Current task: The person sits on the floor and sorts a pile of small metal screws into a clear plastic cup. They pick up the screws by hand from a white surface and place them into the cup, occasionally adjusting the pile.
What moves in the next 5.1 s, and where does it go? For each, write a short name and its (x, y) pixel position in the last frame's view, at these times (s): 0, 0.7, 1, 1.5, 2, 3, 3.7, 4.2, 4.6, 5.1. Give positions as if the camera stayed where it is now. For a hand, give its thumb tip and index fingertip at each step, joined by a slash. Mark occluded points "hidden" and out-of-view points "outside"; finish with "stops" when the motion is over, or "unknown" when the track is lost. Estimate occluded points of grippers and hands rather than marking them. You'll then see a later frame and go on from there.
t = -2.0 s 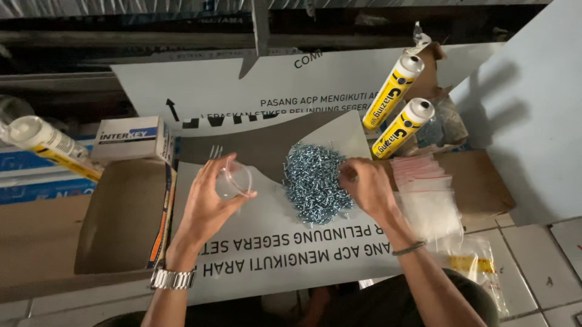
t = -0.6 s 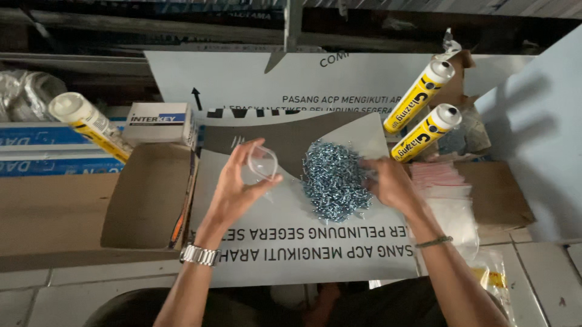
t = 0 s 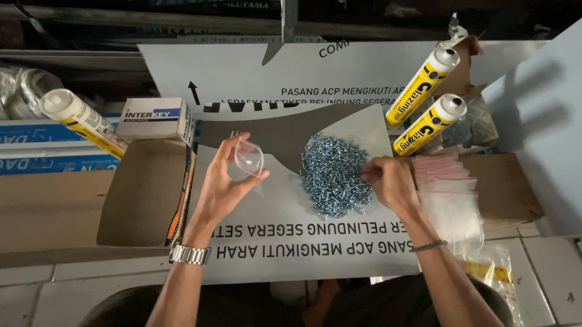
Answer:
small clear plastic zip bag: (247, 161) (253, 163) (259, 164) (264, 168) (263, 169) (264, 171) (257, 164) (259, 167) (261, 169) (256, 162)
small metal screw: hidden hidden (359, 149) (294, 146) hidden hidden hidden hidden hidden hidden
small metal screw: hidden hidden hidden hidden hidden hidden hidden (340, 154) (266, 153) hidden
left hand: (268, 177)/(248, 136) (272, 179)/(253, 139) (277, 179)/(259, 138) (284, 184)/(266, 142) (280, 185)/(266, 143) (281, 187)/(267, 143) (277, 182)/(259, 142) (278, 181)/(262, 142) (277, 186)/(263, 144) (276, 178)/(258, 141)
right hand: (363, 179)/(360, 173) (363, 170)/(365, 164) (359, 151)/(359, 147) (297, 143)/(292, 135) (341, 164)/(340, 157) (326, 160)/(324, 153) (356, 181)/(356, 173) (337, 163)/(338, 154) (270, 157)/(266, 151) (363, 180)/(363, 171)

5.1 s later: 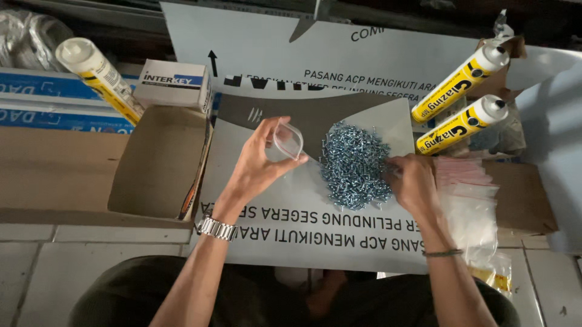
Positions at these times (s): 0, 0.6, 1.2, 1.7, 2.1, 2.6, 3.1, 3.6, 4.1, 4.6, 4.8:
small clear plastic zip bag: (286, 143) (286, 145) (288, 150) (290, 151) (290, 149) (293, 149) (296, 147) (300, 147) (305, 125) (300, 127) (298, 127)
left hand: (305, 162)/(288, 120) (303, 164)/(288, 123) (305, 168)/(291, 124) (305, 169)/(293, 125) (306, 168)/(293, 124) (312, 167)/(297, 125) (315, 167)/(299, 124) (315, 166)/(306, 121) (323, 146)/(310, 104) (319, 144)/(303, 105) (318, 145)/(302, 107)
right hand: (385, 174)/(385, 164) (383, 169)/(383, 164) (344, 136)/(353, 127) (323, 136)/(325, 128) (404, 178)/(402, 167) (383, 164)/(384, 151) (388, 156)/(388, 152) (311, 129)/(304, 126) (381, 155)/(380, 149) (383, 154)/(383, 151) (384, 160)/(384, 150)

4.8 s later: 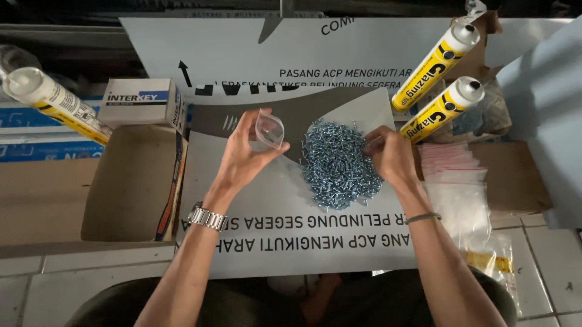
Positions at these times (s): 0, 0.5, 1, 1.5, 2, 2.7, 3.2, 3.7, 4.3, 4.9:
small clear plastic zip bag: (267, 132) (271, 136) (273, 137) (276, 138) (278, 139) (280, 137) (278, 139) stops
small metal screw: hidden (371, 140) (271, 117) hidden hidden hidden hidden hidden hidden hidden
left hand: (290, 149)/(270, 111) (293, 154)/(272, 116) (294, 154)/(274, 117) (297, 154)/(279, 116) (301, 158)/(281, 118) (301, 156)/(281, 118) (303, 155)/(283, 117) (297, 158)/(277, 118) stops
right hand: (367, 153)/(367, 144) (375, 141)/(373, 137) (280, 121)/(273, 116) (363, 151)/(362, 143) (363, 148)/(363, 145) (374, 144)/(369, 141) (326, 106)/(322, 106) (347, 127)/(351, 125) (362, 131)/(362, 128) (372, 126)/(369, 125)

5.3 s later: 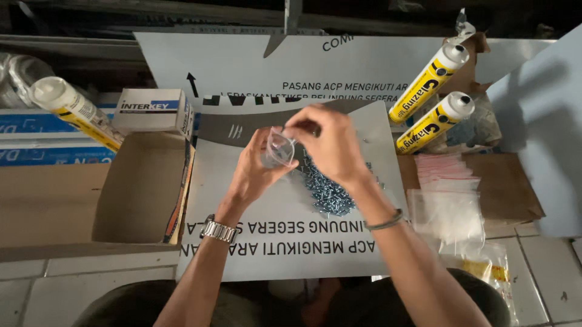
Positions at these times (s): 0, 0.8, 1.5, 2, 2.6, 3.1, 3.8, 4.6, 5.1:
right hand: (285, 133)/(285, 128) (372, 145)/(368, 141) (352, 128)/(354, 123) (347, 136)/(342, 130) (358, 161)/(355, 153) (365, 152)/(363, 144) (367, 155)/(365, 151) (305, 128)/(306, 128) (378, 160)/(369, 147)

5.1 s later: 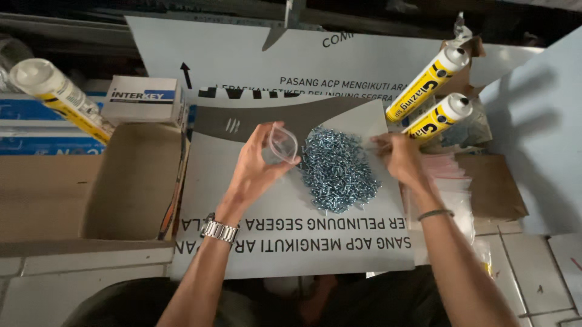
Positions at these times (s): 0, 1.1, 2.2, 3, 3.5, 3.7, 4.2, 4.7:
small clear plastic zip bag: (281, 146) (283, 149) (280, 148) (283, 147) (284, 141) (279, 137) (266, 138) (269, 142)
left hand: (301, 163)/(282, 125) (301, 164)/(284, 126) (301, 165)/(280, 125) (304, 165)/(287, 127) (304, 158)/(287, 121) (302, 156)/(285, 119) (288, 156)/(271, 116) (291, 158)/(272, 122)
right hand: (377, 158)/(368, 145) (331, 129)/(330, 124) (362, 170)/(363, 162) (290, 142)/(285, 129) (365, 154)/(362, 147) (360, 156)/(360, 150) (362, 158)/(363, 153) (362, 162)/(362, 156)

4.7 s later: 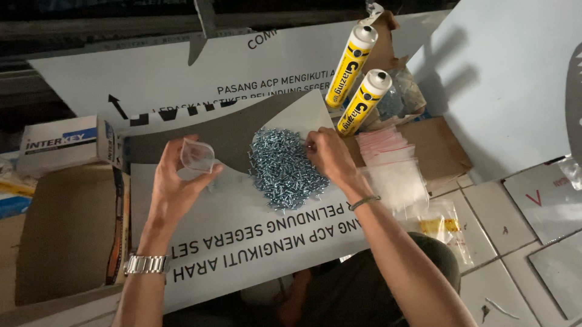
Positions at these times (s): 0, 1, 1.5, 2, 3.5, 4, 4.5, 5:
small clear plastic zip bag: (196, 159) (200, 163) (206, 162) (204, 163) (208, 163) (205, 164) stops
small metal screw: hidden hidden hidden hidden hidden (311, 154) (250, 128) hidden
right hand: (309, 154)/(307, 148) (228, 135)/(222, 129) (313, 163)/(304, 156) (314, 156)/(313, 150) (312, 159)/(312, 153) (313, 157)/(312, 152) (251, 133)/(252, 126) (265, 138)/(266, 137)

